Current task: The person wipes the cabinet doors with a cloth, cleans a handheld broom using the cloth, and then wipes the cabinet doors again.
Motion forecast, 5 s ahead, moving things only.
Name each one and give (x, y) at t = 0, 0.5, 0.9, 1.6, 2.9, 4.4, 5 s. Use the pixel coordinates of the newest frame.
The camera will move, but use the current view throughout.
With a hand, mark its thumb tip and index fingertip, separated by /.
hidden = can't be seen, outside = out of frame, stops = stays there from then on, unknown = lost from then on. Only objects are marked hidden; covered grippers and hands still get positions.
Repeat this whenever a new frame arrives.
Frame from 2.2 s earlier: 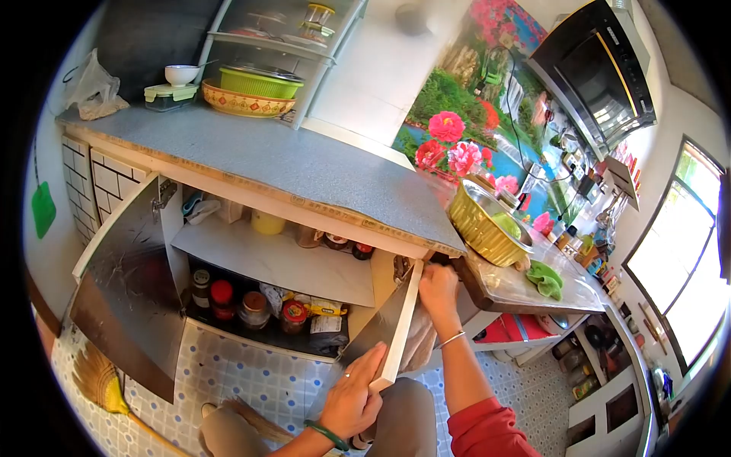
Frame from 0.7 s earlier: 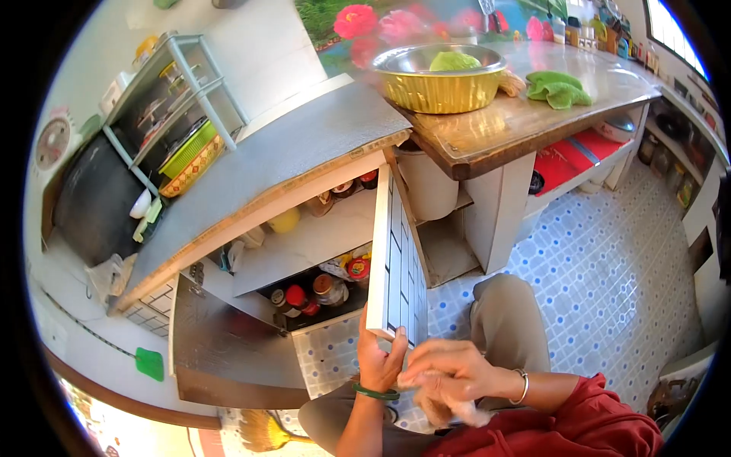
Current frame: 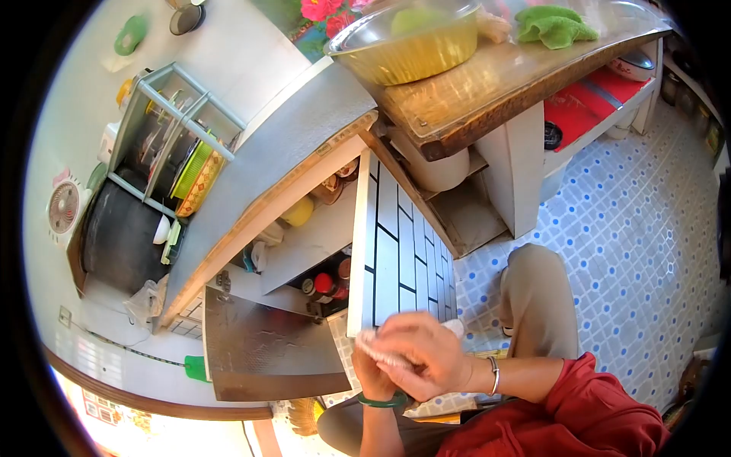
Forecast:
brick-patterned cabinet door with foil lining: (397, 251) (398, 256) (395, 263) (389, 265) (380, 257) (379, 256) (392, 237)
beige cleaning cloth: (411, 352) (419, 322) (444, 331) (454, 348) (436, 331) (410, 236) (386, 286)
left hand: (381, 339)/(377, 323) (402, 352)/(387, 338) (381, 354)/(370, 327) (333, 319)/(315, 294) (334, 327)/(334, 316) (339, 264)/(345, 254) (343, 267)/(351, 259)
right hand: (392, 357)/(379, 337) (388, 350)/(380, 345) (402, 350)/(396, 343) (441, 328)/(439, 328) (447, 298)/(432, 300) (402, 242)/(410, 230) (367, 324)/(365, 299)

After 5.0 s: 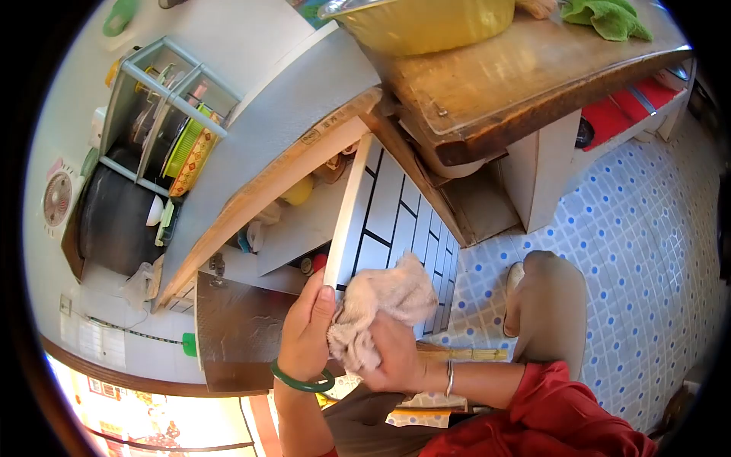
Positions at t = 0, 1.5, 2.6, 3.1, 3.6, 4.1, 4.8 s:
brick-patterned cabinet door with foil lining: (394, 234) (394, 264) (373, 230) (379, 302) (373, 293) stops
beige cleaning cloth: (379, 306) (451, 292) (407, 365) (445, 391) (491, 367) (298, 301) (298, 308)
left hand: (328, 286)/(341, 270) (351, 299)/(341, 270) (339, 298)/(348, 289) (358, 321)/(377, 310) (376, 329)/(381, 310) (347, 321)/(341, 282) (284, 331)/(299, 309)
right hand: (355, 348)/(353, 322) (455, 275)/(448, 278) (412, 336)/(383, 339) (479, 365)/(426, 344) (517, 415)/(537, 329) (306, 310)/(264, 270) (257, 234)/(265, 232)

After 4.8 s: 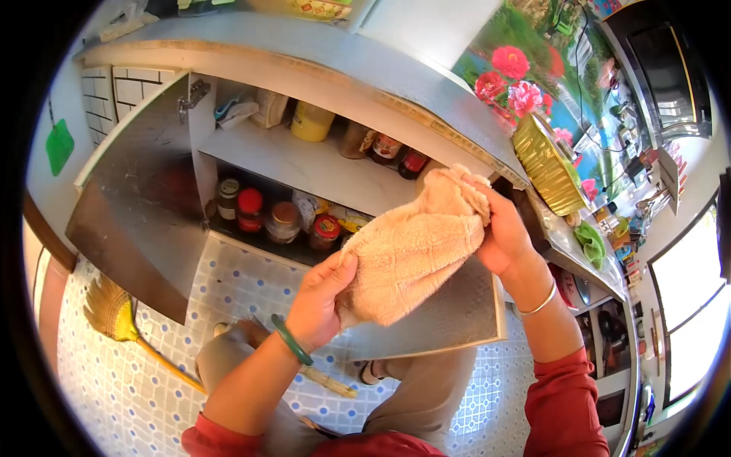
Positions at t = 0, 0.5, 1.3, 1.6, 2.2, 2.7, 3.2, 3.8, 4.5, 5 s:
brick-patterned cabinet door with foil lining: (448, 306) (448, 306) (457, 290) (459, 265) (456, 275) (440, 268) (441, 283) (434, 279) (430, 290) (418, 283)
beige cleaning cloth: (411, 249) (406, 262) (390, 276) (443, 304) (425, 314) (466, 300) (437, 328) (468, 316) (373, 348) (468, 241)
left hand: (354, 258)/(378, 247) (389, 307)/(358, 220) (398, 304)/(383, 282) (459, 332)/(441, 302) (419, 348)/(441, 334) (486, 333)/(490, 308) (449, 346)/(457, 326) (476, 355)/(486, 330) (384, 351)/(378, 334) (486, 276)/(482, 242)
right hand: (472, 177)/(447, 173) (427, 200)/(393, 208) (481, 231)/(474, 220) (476, 232)/(469, 224) (485, 230)/(476, 224) (482, 228)/(473, 222) (486, 228)/(478, 220) (486, 227)/(476, 221) (499, 222)/(489, 213) (511, 220)/(503, 207)

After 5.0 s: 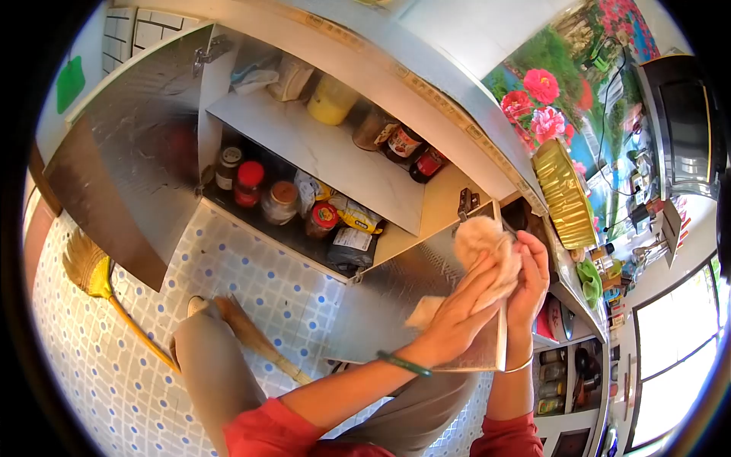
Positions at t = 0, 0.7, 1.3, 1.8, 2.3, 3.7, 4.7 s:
brick-patterned cabinet door with foil lining: (417, 295) (439, 312) (443, 305) (434, 304) (431, 305) (424, 304) (419, 304)
beige cleaning cloth: (482, 260) (403, 259) (350, 274) (336, 307) (323, 350) (313, 362) (244, 363)
left hand: (495, 301)/(496, 264) (405, 275)/(404, 259) (354, 280)/(350, 274) (334, 329)/(332, 325) (327, 362)/(322, 359) (319, 366)/(314, 354) (258, 386)/(265, 358)
right hand: (529, 246)/(522, 231) (503, 263)/(516, 233) (527, 282)/(541, 247) (502, 261)/(513, 239) (499, 256)/(497, 225) (494, 257)/(491, 228) (303, 381)/(308, 371)

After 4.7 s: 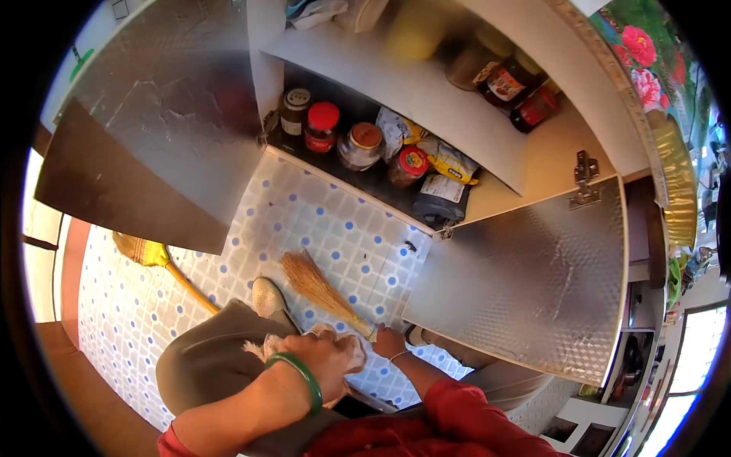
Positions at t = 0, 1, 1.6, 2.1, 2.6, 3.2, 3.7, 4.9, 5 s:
beige cleaning cloth: (320, 348) (312, 374) (301, 363) (322, 359) (313, 354) (302, 346) (301, 333) (294, 352) (289, 348)
small straw hand broom: (329, 299) (385, 298) (388, 293) (395, 287) (316, 269) (303, 249) (315, 250) (394, 286) (391, 283)
left hand: (335, 376)/(344, 341) (371, 403)/(368, 386) (355, 396)/(353, 373) (374, 386)/(371, 370) (371, 389)/(367, 367) (344, 381)/(350, 360) (366, 366)/(368, 351) (341, 391)/(345, 377) (334, 387)/(340, 376)
right hand: (375, 342)/(381, 331) (353, 346)/(347, 355) (366, 300)/(354, 311) (380, 346)/(372, 358) (315, 322)/(313, 335) (287, 287)/(291, 302) (335, 313)/(334, 322) (363, 302)/(354, 311) (370, 283)/(357, 290)

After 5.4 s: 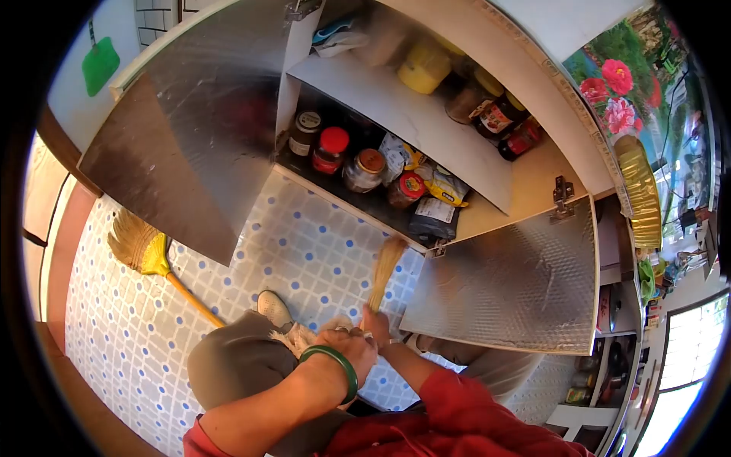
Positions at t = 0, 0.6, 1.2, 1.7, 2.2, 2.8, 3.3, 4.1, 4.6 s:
beige cleaning cloth: (308, 338) (317, 341) (319, 349) (312, 339) (311, 338) (327, 329) (320, 328) (323, 330) (329, 327)
small straw hand broom: (382, 280) (392, 280) (382, 300) (383, 289) (382, 289) (407, 276) (411, 274) (368, 259) (345, 253)
left hand: (355, 369)/(363, 352) (362, 373)/(368, 357) (382, 369)/(374, 350) (361, 350)/(360, 338) (366, 358)/(366, 343) (378, 359)/(377, 348) (368, 357)/(371, 345) (371, 360)/(378, 345) (374, 356)/(375, 346)
right hand: (363, 303)/(363, 317) (385, 311)/(380, 326) (368, 298)/(355, 304) (368, 316)/(363, 330) (365, 292)/(354, 303) (390, 322)/(385, 323) (394, 296)/(384, 308) (375, 295)/(378, 308) (362, 296)/(363, 309)

